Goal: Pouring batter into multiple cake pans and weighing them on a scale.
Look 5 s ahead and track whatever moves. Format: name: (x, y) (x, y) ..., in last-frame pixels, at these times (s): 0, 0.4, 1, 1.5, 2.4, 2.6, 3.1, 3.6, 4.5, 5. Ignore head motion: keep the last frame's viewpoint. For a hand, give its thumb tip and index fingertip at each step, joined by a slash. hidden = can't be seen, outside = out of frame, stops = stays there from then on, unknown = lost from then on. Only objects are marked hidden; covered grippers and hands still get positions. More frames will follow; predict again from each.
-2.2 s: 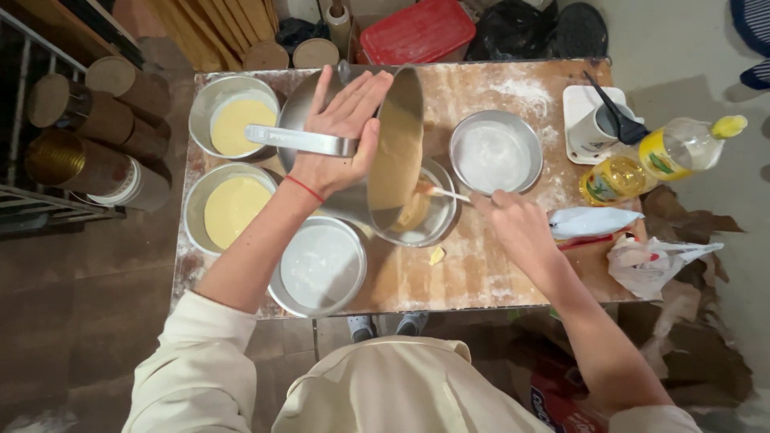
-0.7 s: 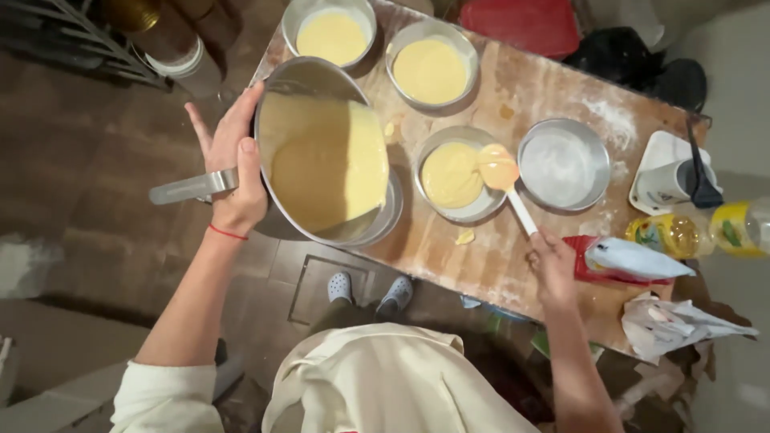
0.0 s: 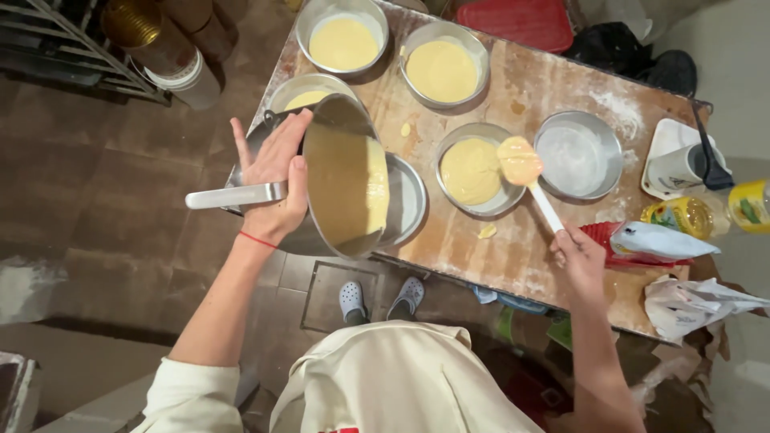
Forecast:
steel mixing bowl with handle: (320, 176) (321, 172) (355, 168) (353, 172) (346, 159) (341, 161) (342, 157) (325, 161) (307, 166) (288, 127)
orange spatula with white handle: (535, 190) (504, 192) (412, 143) hidden hidden hidden hidden (427, 178) (411, 189) (412, 210)
left hand: (301, 156)/(306, 114) (311, 150)/(316, 109) (369, 152)/(384, 106) (377, 172)/(400, 130) (376, 172)/(402, 128) (369, 172)/(394, 129) (372, 167)/(397, 121) (345, 161)/(366, 114) (311, 156)/(322, 104) (238, 124)/(228, 68)
right hand: (558, 232)/(551, 223) (539, 234)/(534, 220) (419, 157)/(404, 133) (374, 178)/(372, 172) (374, 179)/(372, 172) (403, 198)/(402, 192) (408, 188)/(400, 176) (492, 187)/(457, 175) (456, 207)/(432, 186) (451, 227)/(440, 212)

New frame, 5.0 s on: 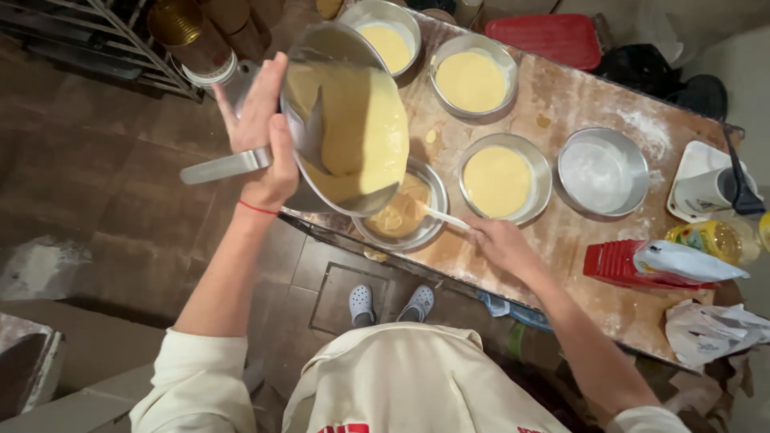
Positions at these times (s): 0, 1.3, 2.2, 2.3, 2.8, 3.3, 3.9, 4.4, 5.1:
steel mixing bowl with handle: (327, 120) (454, 76) outside outside outside outside outside (765, 89) (764, 89)
orange spatula with white handle: (433, 213) (567, 156) (676, 147) (689, 146) (756, 141) (695, 159) (725, 159) (751, 159) (701, 163)
left hand: (282, 114)/(277, 61) (420, 36)/outside outside outside (760, 108)/outside (764, 119)/outside (763, 132)/outside (749, 126)/outside (748, 125)/outside
right hand: (471, 232)/(461, 217) (607, 213)/(588, 194) (704, 153)/(706, 146) (695, 145)/(687, 131) (765, 169)/(760, 138) (695, 177)/(705, 154) (709, 147)/(709, 139) (767, 189)/(761, 161) (738, 189)/(716, 162)

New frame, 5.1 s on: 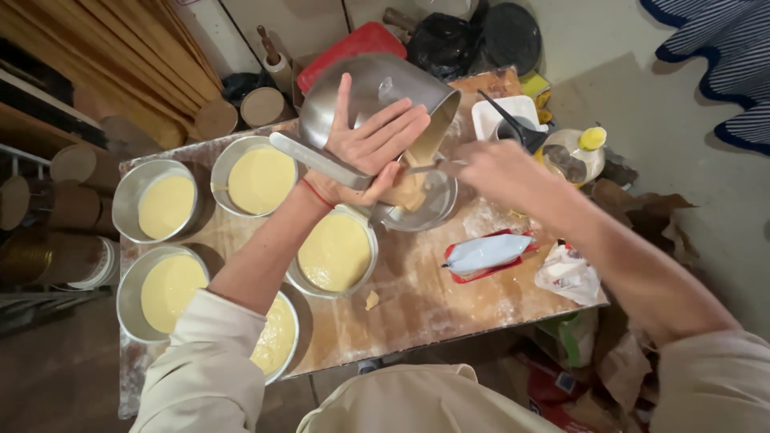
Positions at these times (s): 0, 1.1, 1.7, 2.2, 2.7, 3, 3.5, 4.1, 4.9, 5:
steel mixing bowl with handle: (378, 127) (361, 119) (362, 120) (359, 120) (336, 120) (346, 121) (346, 119) (295, 129) (243, 184) (229, 197)
orange spatula with white handle: (433, 168) (447, 141) (450, 138) (445, 173) (456, 172) (455, 171) (437, 182) (449, 180) (467, 161) (458, 151)
left hand: (393, 159)/(421, 113) (385, 146)/(411, 100) (382, 154)/(409, 105) (378, 149)/(402, 100) (360, 147)/(382, 99) (368, 150)/(390, 100) (367, 133)/(371, 78) (229, 151)/(209, 103) (169, 230)/(151, 181) (151, 241)/(134, 191)
right hand: (475, 172)/(443, 161) (507, 161)/(472, 138) (476, 157)/(459, 142) (512, 186)/(474, 167) (515, 192)/(484, 169) (499, 188)/(473, 166) (484, 199)/(455, 178) (490, 193)/(478, 182) (514, 181)/(501, 168) (510, 174)/(498, 160)

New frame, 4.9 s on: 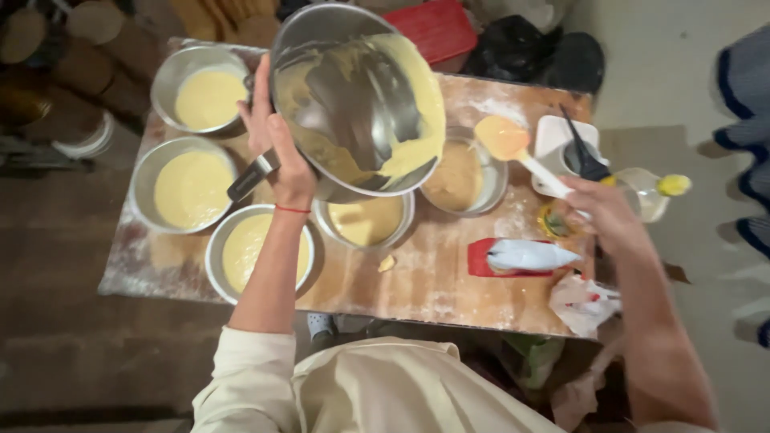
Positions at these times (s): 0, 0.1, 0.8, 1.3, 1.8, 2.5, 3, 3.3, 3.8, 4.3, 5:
steel mixing bowl with handle: (355, 101) (338, 108) outside outside outside outside outside outside outside outside outside
orange spatula with white handle: (532, 165) (530, 152) (125, 86) (153, 125) (127, 123) (166, 107) (168, 157) (185, 151) (211, 149) (201, 174) (188, 143)
left hand: (275, 117)/(264, 61) (253, 121)/(244, 65) outside outside outside outside outside/(13, 123) (20, 181)/(47, 133) (3, 173)/(26, 120) (11, 170)/(33, 121) outside
right hand: (572, 200)/(561, 183) (576, 191)/(565, 175) (217, 106)/(153, 82) (217, 161)/(172, 120) (149, 130)/(120, 122) (218, 140)/(187, 114) (210, 163)/(165, 147) (248, 158)/(190, 147) (245, 164)/(229, 150) (237, 180)/(226, 180) (239, 172)/(208, 144)

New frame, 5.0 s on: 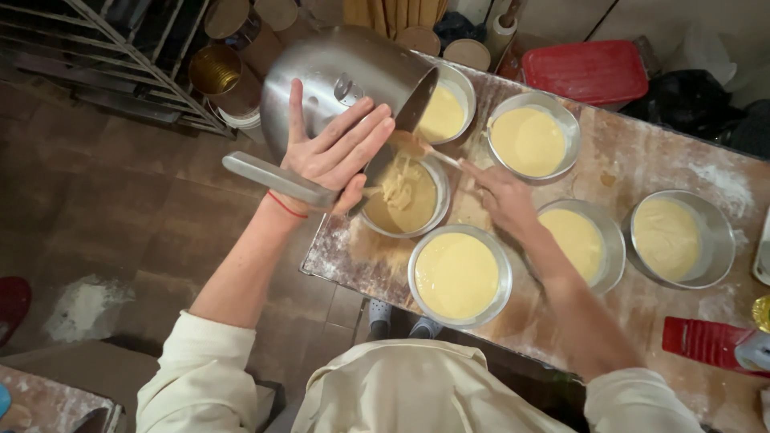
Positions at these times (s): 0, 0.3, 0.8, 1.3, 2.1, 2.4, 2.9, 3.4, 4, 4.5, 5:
steel mixing bowl with handle: (349, 111) (345, 110) (336, 113) (352, 122) (282, 140) (275, 157) (279, 175) (296, 195) (328, 208) (356, 196) (334, 183)
orange spatula with white handle: (440, 156) (424, 185) (440, 192) (440, 177) (435, 186) (432, 185) (439, 184) (369, 145) (249, 256) (297, 136) (381, 145)
left hand: (362, 166)/(389, 117) (366, 169)/(391, 118) (363, 165)/(385, 115) (378, 169)/(400, 125) (207, 197)/(182, 141) (178, 214)/(165, 160) (187, 221)/(185, 162) (183, 181)/(218, 130) (257, 101)/(322, 92) (289, 96)/(334, 84) (266, 93)/(320, 73)
right hand: (477, 193)/(464, 162) (461, 209)/(444, 184) (490, 216)/(467, 194) (457, 197)/(447, 176) (477, 222)/(453, 195) (472, 217)/(454, 193) (480, 212)/(466, 191) (468, 128)/(415, 135) (278, 192)/(277, 192) (334, 105)/(306, 111) (435, 128)/(391, 127)

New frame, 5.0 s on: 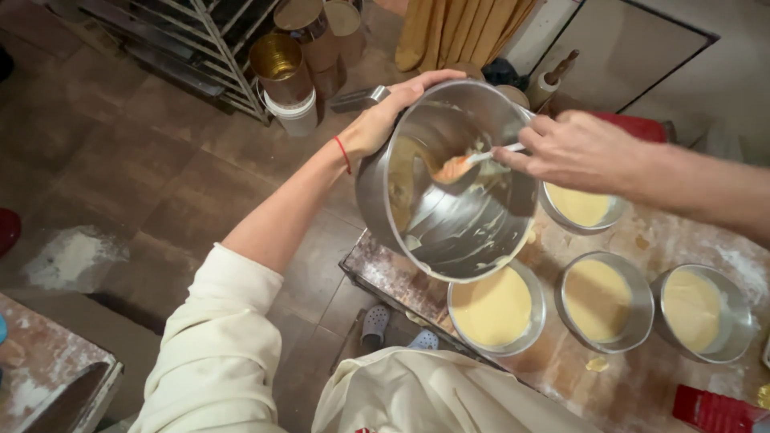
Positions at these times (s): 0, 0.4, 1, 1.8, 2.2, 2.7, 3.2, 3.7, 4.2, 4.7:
steel mixing bowl with handle: (450, 180) (451, 180) (479, 133) (484, 135) (492, 155) (487, 151) (490, 139) (484, 140) (489, 142) (493, 145)
orange spatula with white handle: (479, 158) (467, 110) (491, 78) (484, 72) (436, 171) (432, 160) (504, 96) (506, 103) (476, 141) (490, 134)
left hand: (424, 85)/(464, 79) (431, 95)/(467, 83) (423, 83)/(462, 35) (416, 74)/(464, 28) (439, 99)/(487, 61) (448, 101)/(494, 64) (455, 94)/(501, 53) (461, 98)/(501, 61) (467, 109)/(510, 74) (469, 116)/(511, 76)
right hand: (538, 154)/(493, 144) (518, 124)/(478, 105) (533, 121)/(519, 81) (523, 103)/(492, 67) (481, 181)/(455, 159) (466, 177)/(448, 153) (513, 125)/(505, 103) (516, 129)/(506, 103) (488, 167)/(491, 162) (502, 159)/(499, 151)

